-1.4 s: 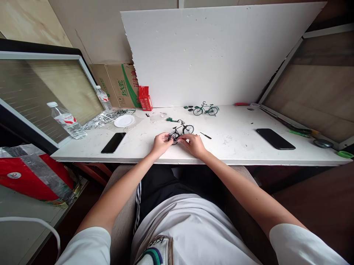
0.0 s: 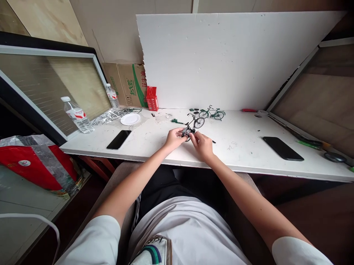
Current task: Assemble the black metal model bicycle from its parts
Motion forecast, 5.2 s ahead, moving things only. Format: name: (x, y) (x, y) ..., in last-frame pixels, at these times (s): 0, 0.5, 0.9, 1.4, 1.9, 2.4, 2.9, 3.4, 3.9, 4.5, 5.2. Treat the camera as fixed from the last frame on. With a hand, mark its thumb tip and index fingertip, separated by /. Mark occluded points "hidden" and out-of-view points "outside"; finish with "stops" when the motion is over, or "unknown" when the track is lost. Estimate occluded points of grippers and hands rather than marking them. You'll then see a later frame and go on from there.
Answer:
black metal model bicycle: (191, 127) (187, 133) (182, 133) stops
left hand: (190, 137)/(188, 131) (188, 143)/(184, 136) (184, 142)/(180, 135) stops
right hand: (191, 134)/(195, 142) (190, 134)/(192, 141) (186, 139)/(188, 140) (186, 140)/(187, 140) (186, 140)/(186, 141) (188, 137)/(189, 143) (186, 138)/(189, 145) (187, 138)/(188, 144) (185, 139)/(185, 141) (190, 139)/(185, 142) (187, 138)/(190, 144)

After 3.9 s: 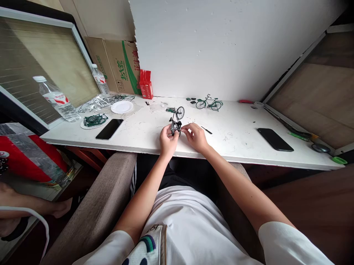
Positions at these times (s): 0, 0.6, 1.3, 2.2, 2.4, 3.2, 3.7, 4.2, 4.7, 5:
right hand: (182, 129)/(182, 131) (187, 129)/(181, 132) (184, 128)/(186, 135) (183, 128)/(185, 134) (183, 129)/(184, 130) (183, 130)/(181, 131) (182, 131)/(182, 132) (185, 129)/(186, 134) (183, 128)/(186, 137) (183, 127)/(188, 137)

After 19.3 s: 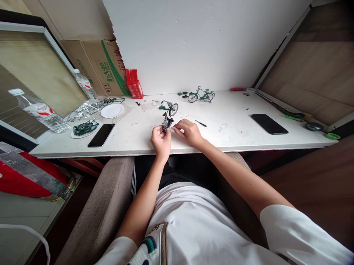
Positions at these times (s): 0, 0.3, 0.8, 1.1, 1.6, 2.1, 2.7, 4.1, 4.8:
black metal model bicycle: (168, 117) (172, 117) (174, 117) (173, 117) (176, 118) (171, 117) (171, 118) (176, 119) (176, 119)
left hand: (170, 127)/(164, 126) (172, 128)/(166, 126) (173, 129)/(167, 126) (173, 128)/(166, 126) (174, 128)/(168, 125) (170, 127)/(163, 125) (167, 126)/(164, 125) (174, 128)/(170, 122) (172, 127)/(170, 123)

